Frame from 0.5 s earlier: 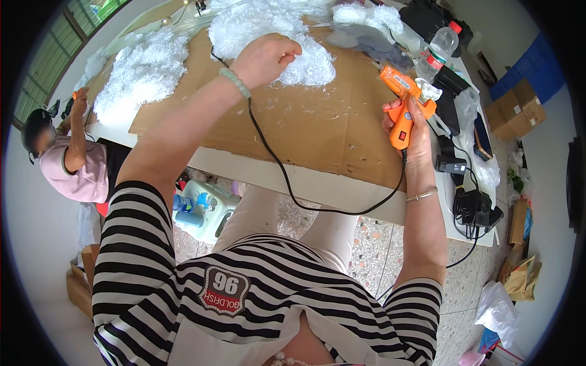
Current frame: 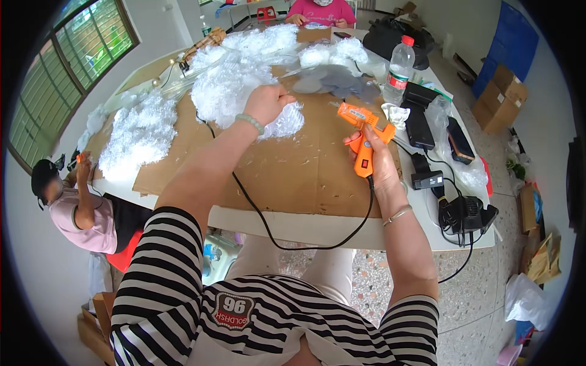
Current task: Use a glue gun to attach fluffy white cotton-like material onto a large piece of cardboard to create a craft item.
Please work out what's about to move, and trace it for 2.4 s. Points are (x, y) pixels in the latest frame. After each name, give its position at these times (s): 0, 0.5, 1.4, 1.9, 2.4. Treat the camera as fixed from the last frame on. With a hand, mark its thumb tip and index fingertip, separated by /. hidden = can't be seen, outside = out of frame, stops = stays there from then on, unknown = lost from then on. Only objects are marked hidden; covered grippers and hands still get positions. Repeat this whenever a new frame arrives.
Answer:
orange glue gun: (366, 133) (366, 130) (363, 133) (379, 131) (365, 138)
white fluffy ribbed fabric piece: hidden (236, 92) (238, 99) (319, 132) (296, 174)
left hand: (293, 98)/(283, 97) (237, 61)/(235, 63) (228, 64)/(235, 53) (314, 99)/(331, 91) (270, 154)/(283, 139)
right hand: (370, 124)/(357, 134) (367, 122)/(355, 128) (366, 124)/(354, 131) (382, 118)/(368, 124) (366, 124)/(352, 131)

